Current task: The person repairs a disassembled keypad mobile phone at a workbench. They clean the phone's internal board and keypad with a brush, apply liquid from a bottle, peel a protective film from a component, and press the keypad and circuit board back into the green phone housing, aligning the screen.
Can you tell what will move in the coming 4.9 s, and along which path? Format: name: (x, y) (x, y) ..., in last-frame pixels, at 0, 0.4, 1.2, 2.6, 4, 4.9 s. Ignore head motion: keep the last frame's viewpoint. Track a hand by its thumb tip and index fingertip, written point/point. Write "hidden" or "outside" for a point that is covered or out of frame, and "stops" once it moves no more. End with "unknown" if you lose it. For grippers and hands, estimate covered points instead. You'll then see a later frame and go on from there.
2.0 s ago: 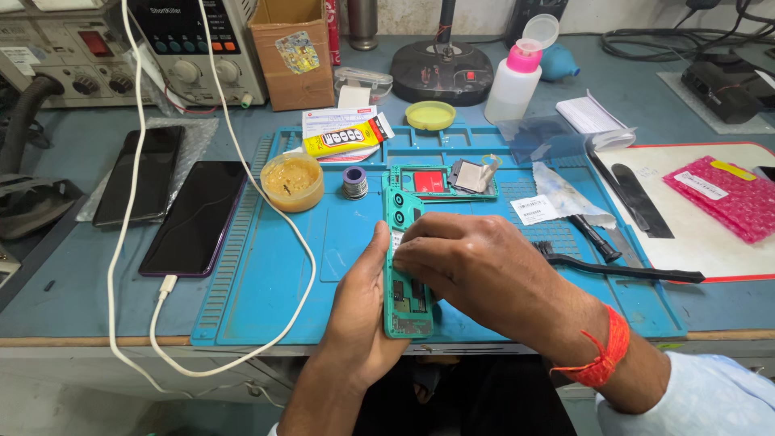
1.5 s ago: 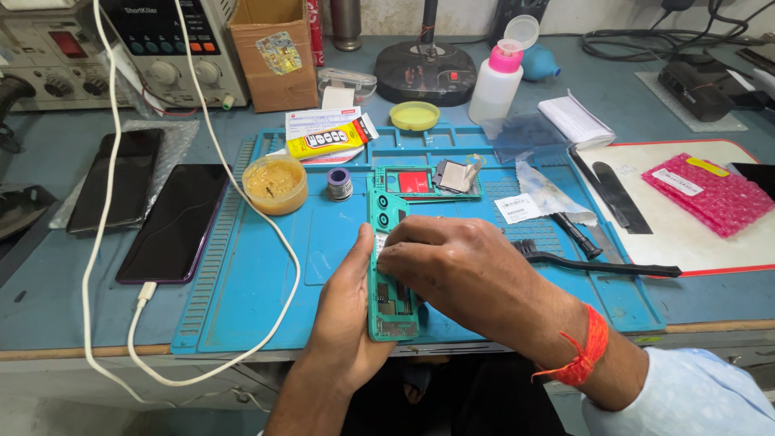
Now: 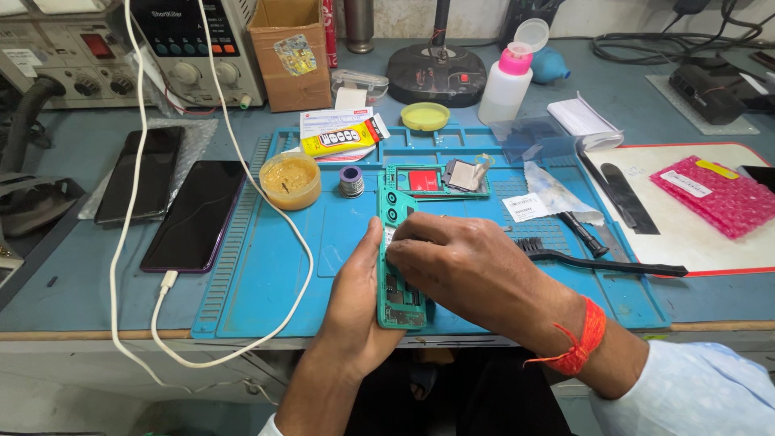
green keypad phone body: (400, 264) (401, 262) (395, 257) (381, 259) (377, 263) (368, 264)
black-handled metal spatula tool: hidden hidden (475, 231) (471, 225) (510, 332) (450, 372)
white printed label sticker: (389, 237) (394, 241) (391, 244) (377, 248) (371, 250) (364, 253)
left hand: (373, 224)/(421, 224) (374, 222)/(422, 226) (343, 213)/(404, 202) (327, 215)/(380, 182) (322, 226)/(382, 212) (312, 234)/(360, 209)
right hand: (399, 272)/(393, 257) (404, 266)/(395, 258) (570, 221)/(569, 208) (495, 219)/(492, 211) (438, 308)/(435, 288) (394, 325)/(388, 309)

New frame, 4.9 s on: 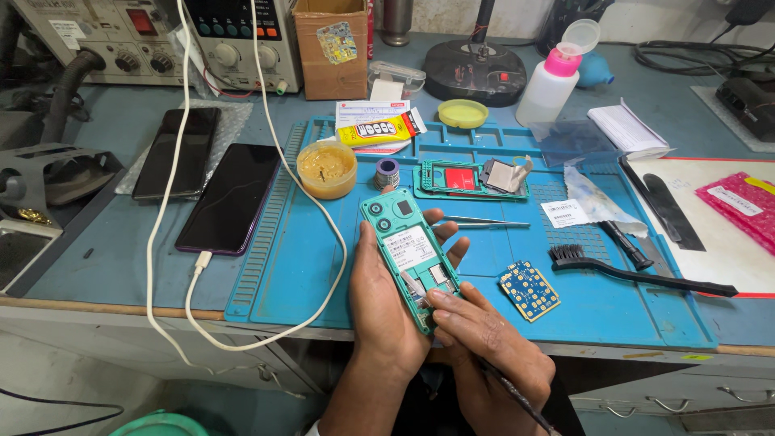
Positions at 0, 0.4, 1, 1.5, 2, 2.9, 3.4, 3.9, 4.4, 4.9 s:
green keypad phone body: (413, 259) (411, 259) (413, 259) (412, 259) (411, 260) (418, 261) (427, 267) (433, 267) (431, 269) (423, 266)
black-handled metal spatula tool: (499, 377) (498, 377) (499, 374) (492, 376) (512, 374) (521, 294) (442, 252) (419, 270) (449, 240) (574, 222)
white printed label sticker: (409, 247) (408, 247) (409, 247) (408, 247) (408, 248) (414, 249) (423, 248) (431, 250) (428, 256) (421, 253)
left hand: (358, 224)/(408, 202) (358, 227)/(410, 201) (359, 225)/(410, 198) (359, 226)/(406, 198) (359, 227)/(406, 199) (366, 225)/(401, 192) (385, 223)/(414, 186) (392, 216)/(419, 179) (396, 219)/(425, 181) (380, 219)/(410, 179)
right hand: (442, 323)/(439, 306) (442, 323)/(439, 308) (445, 322)/(444, 308) (437, 325)/(438, 308) (448, 319)/(451, 305) (513, 286)/(498, 277) (440, 280)/(435, 258) (441, 287)/(437, 270) (446, 262)/(454, 252) (563, 243)/(562, 228)

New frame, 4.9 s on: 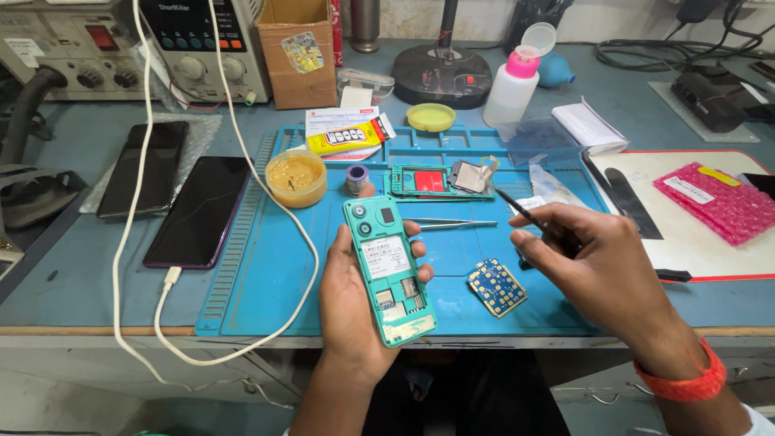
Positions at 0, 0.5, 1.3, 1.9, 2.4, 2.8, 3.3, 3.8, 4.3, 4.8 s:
green keypad phone body: (387, 270) (398, 272) (398, 257) (438, 246) stops
black-handled metal spatula tool: (533, 219) (517, 233) (578, 293) stops
left hand: (342, 227)/(371, 186) (352, 223)/(390, 180) (378, 209)/(371, 174) (437, 245)/(405, 178) (434, 271)/(409, 180) (436, 273)/(409, 181) (429, 278)/(410, 184) (430, 278)/(407, 184) (433, 274)/(402, 183) (476, 264)/(404, 181)
right hand: (521, 240)/(520, 226) (525, 254)/(521, 240) (563, 208)/(565, 180) (463, 277)/(451, 245) (467, 277)/(457, 247) (468, 280)/(456, 249) (469, 278)/(458, 245) (455, 287)/(460, 233) (458, 288)/(461, 235) (469, 296)/(469, 236)

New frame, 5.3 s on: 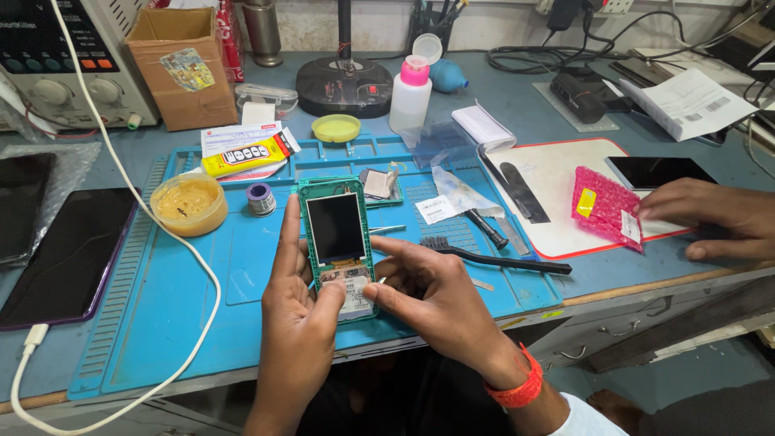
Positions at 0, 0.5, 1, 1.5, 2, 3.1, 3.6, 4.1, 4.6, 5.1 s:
green keypad phone body: (339, 251) (337, 247) (333, 246) (333, 246) (334, 245) (320, 252) (295, 272) (288, 275) (292, 278) (285, 280)
left hand: (341, 282)/(292, 196) (340, 279)/(287, 192) (338, 281)/(285, 193) (338, 278)/(285, 195) (339, 277)/(285, 193) (310, 268)/(292, 202) (244, 227)/(312, 217) (236, 228)/(310, 211) (249, 235)/(313, 233) (246, 243)/(301, 227)
right hand: (370, 293)/(367, 240) (384, 281)/(378, 236) (447, 204)/(437, 176) (448, 215)/(437, 190) (448, 212)/(438, 186) (434, 251)/(417, 227) (406, 291)/(394, 256) (409, 263)/(407, 238) (296, 298)/(289, 279) (283, 305)/(290, 290)

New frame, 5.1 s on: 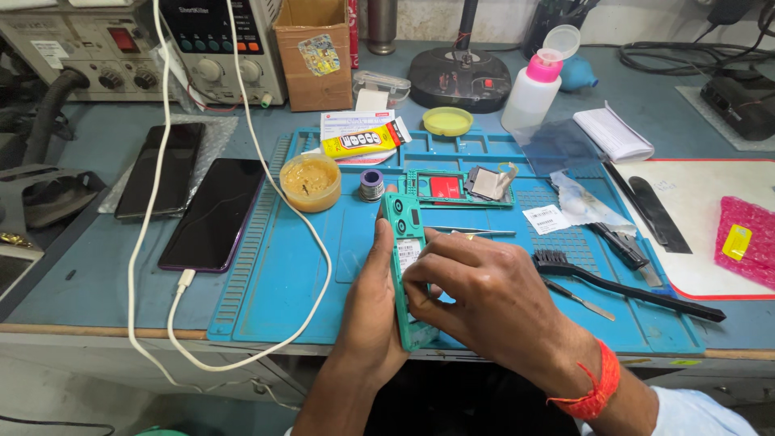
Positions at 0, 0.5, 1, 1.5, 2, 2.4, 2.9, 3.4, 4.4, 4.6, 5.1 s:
left hand: (377, 229)/(427, 221) (383, 235)/(417, 214) (383, 231)/(438, 227) (387, 231)/(424, 221) (377, 235)/(425, 231) (380, 237)/(425, 224) (379, 235)/(402, 206) (381, 236)/(416, 217) (385, 241)/(395, 203) stops
right hand: (409, 297)/(418, 284) (412, 292)/(422, 275) (416, 293)/(412, 277) (414, 289)/(429, 277) (430, 289)/(434, 260) (416, 288)/(415, 272) (413, 281)/(428, 272) (423, 268)/(433, 260) (413, 264)/(416, 259) (411, 266)/(412, 262) (423, 263)/(425, 261)

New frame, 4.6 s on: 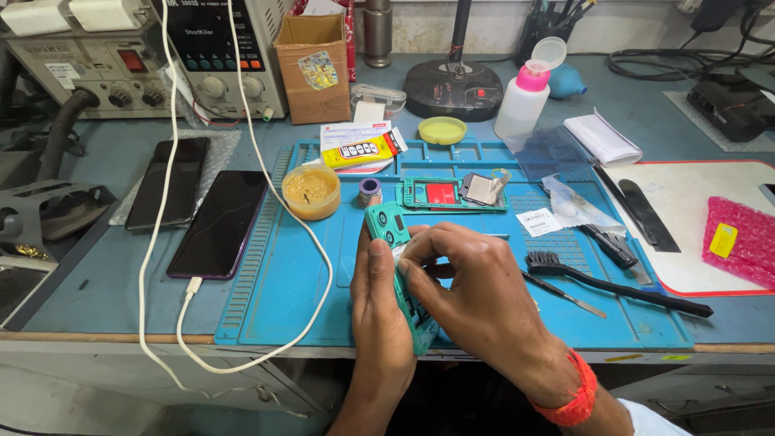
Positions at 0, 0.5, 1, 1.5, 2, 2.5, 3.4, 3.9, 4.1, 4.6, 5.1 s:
green keypad phone body: (402, 279) (404, 279) (407, 279) (404, 281) (401, 281) (406, 282) (408, 271) (387, 297) stops
white printed label sticker: (400, 254) (406, 260) (417, 257) (423, 256) (428, 253) (436, 255) (576, 244) (564, 267) (541, 281) (525, 292) (520, 289)
left hand: (374, 245)/(385, 208) (370, 246)/(389, 210) (371, 244)/(390, 209) (367, 248)/(381, 207) (358, 243)/(406, 224) (360, 243)/(414, 229) (439, 287)/(419, 232) (526, 317)/(501, 268) (518, 311)/(516, 263) (506, 297)/(503, 261) (506, 294)/(508, 268)
right hand: (405, 267)/(407, 263) (417, 264)/(420, 262) (431, 258)/(429, 257) (437, 254)/(434, 255) (446, 250)/(439, 254) (458, 249)/(448, 259) (599, 243)/(586, 246) (587, 275)/(581, 268) (573, 297)/(568, 285) (548, 313)/(557, 297) (538, 314)/(541, 297)

